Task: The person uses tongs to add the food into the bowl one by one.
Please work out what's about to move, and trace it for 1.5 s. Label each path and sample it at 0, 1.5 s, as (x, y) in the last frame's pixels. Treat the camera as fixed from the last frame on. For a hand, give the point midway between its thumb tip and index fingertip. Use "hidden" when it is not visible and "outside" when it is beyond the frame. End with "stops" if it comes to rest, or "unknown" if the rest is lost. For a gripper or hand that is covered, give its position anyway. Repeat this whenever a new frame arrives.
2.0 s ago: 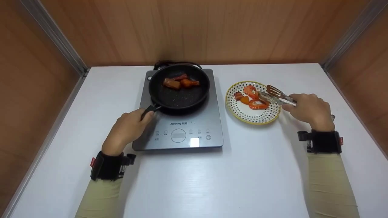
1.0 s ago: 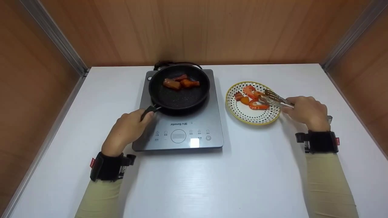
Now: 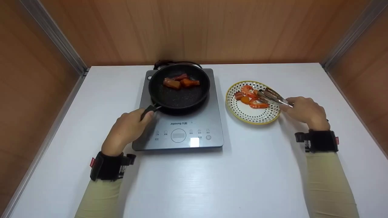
metal tongs: (279, 100) (271, 88)
orange chicken wing: (258, 93) (248, 78)
right hand: (280, 103) (272, 93)

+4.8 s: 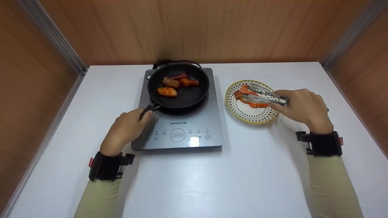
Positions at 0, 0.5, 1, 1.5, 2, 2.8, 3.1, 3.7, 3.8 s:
metal tongs: (272, 97) (278, 102) (279, 105) (280, 106) (279, 106) (282, 101) (281, 97) (274, 93) (271, 92)
large orange shrimp: (258, 105) (258, 105) (258, 105) (255, 103) (255, 102) (257, 97) (254, 93) (247, 85) (244, 84)
right hand: (270, 99) (277, 105) (277, 109) (277, 110) (277, 109) (282, 104) (281, 101) (274, 96) (272, 96)

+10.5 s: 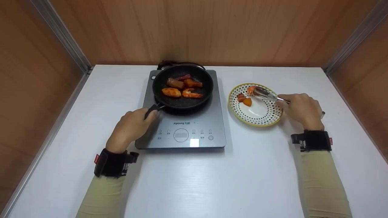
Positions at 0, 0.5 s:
pinkish shrimp: (252, 91) (247, 81)

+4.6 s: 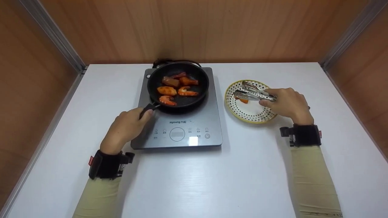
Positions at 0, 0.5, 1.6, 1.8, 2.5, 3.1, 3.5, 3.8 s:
metal tongs: (258, 94) (262, 98) (264, 98) (264, 96) (250, 88) (227, 87) (210, 80) (207, 82)
yellow-orange food chunk: (244, 100) (244, 100) (246, 97) (247, 94) (232, 83) (206, 82) (196, 80) (193, 86)
right hand: (259, 97) (262, 101) (263, 101) (263, 99) (251, 91) (228, 90) (214, 84) (212, 85)

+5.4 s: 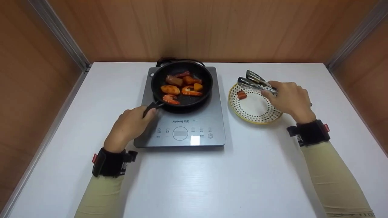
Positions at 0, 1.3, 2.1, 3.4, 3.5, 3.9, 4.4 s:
metal tongs: (261, 85) (257, 98) (257, 98) (259, 96) (259, 95) (253, 90) (221, 89)
reddish-brown pork belly piece: (242, 94) (242, 94) (243, 94) (243, 92) (243, 91) (235, 84) (198, 84)
right hand: (262, 88) (259, 101) (259, 101) (260, 100) (260, 99) (256, 95) (222, 93)

